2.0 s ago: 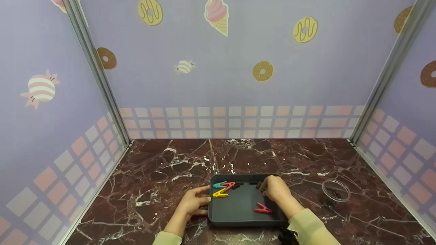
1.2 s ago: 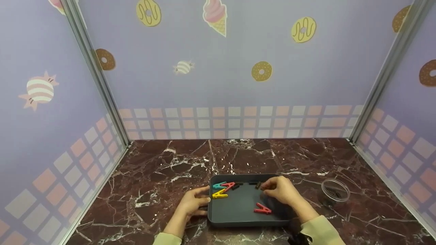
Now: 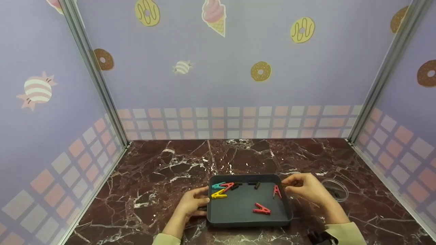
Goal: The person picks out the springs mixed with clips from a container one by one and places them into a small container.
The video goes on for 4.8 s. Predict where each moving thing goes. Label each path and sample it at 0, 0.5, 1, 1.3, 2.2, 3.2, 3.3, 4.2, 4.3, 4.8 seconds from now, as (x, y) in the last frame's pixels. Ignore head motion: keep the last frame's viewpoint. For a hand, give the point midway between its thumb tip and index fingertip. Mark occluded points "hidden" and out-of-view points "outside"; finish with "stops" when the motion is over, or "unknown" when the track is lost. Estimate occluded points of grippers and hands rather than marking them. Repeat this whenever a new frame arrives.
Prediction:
small dark coil spring: (285, 186) (305, 180) (327, 182) (334, 183) hidden hidden hidden hidden hidden hidden
right hand: (281, 183) (302, 178) (322, 179) (330, 182) (328, 179) (317, 174) (315, 173) (290, 170) (286, 171) (266, 173)

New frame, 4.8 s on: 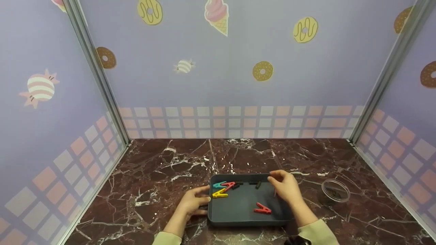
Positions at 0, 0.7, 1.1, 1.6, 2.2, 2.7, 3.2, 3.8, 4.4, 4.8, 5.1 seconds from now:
small dark coil spring: (258, 185) (258, 186) (258, 187) (259, 188) (260, 189) (267, 189) (278, 189) (298, 182) (321, 180) (330, 183) (331, 186)
right hand: (267, 173) (256, 180) (257, 180) unknown

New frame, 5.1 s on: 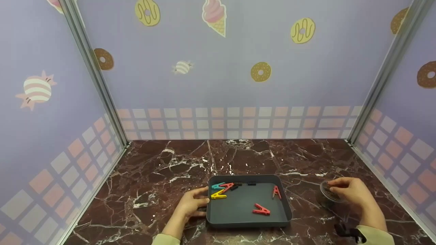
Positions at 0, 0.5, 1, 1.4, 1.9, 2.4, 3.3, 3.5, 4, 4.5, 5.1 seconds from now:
right hand: (326, 184) (324, 184) (321, 181) (319, 177) (313, 175) (302, 174) (264, 179) (258, 179) (250, 181) (251, 183) (252, 187)

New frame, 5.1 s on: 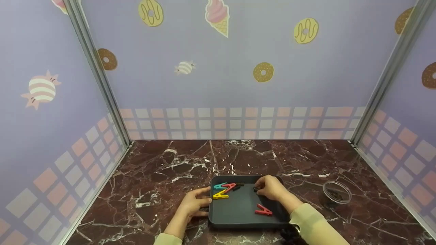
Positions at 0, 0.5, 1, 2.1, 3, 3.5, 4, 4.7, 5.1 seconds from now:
small dark coil spring: (256, 190) (256, 188) (264, 187) (306, 185) (331, 188) hidden hidden hidden hidden
right hand: (254, 187) (253, 186) (261, 185) (302, 182) (328, 186) (326, 184) (315, 178) (289, 176) (272, 176)

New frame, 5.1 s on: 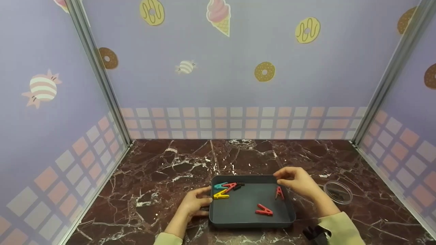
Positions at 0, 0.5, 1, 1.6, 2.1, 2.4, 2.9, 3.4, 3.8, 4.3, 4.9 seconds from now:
small dark coil spring: (237, 188) (237, 188) (237, 188) (237, 188) (237, 190) (238, 191) (239, 192) (239, 189) (243, 186) (256, 184) (281, 184)
right hand: (273, 176) (254, 176) (240, 178) (235, 181) (237, 185) (237, 188) (238, 190) (237, 188) (240, 184) (252, 182) (277, 182)

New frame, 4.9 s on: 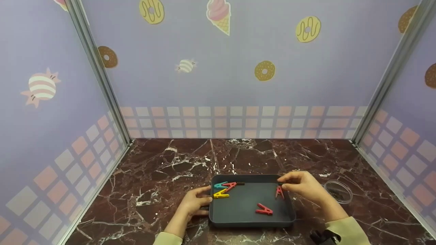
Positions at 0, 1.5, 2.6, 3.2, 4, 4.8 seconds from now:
small dark coil spring: (281, 183) (331, 188) hidden hidden hidden hidden
right hand: (277, 181) (328, 185) (311, 174) (296, 170) (269, 168) (244, 175)

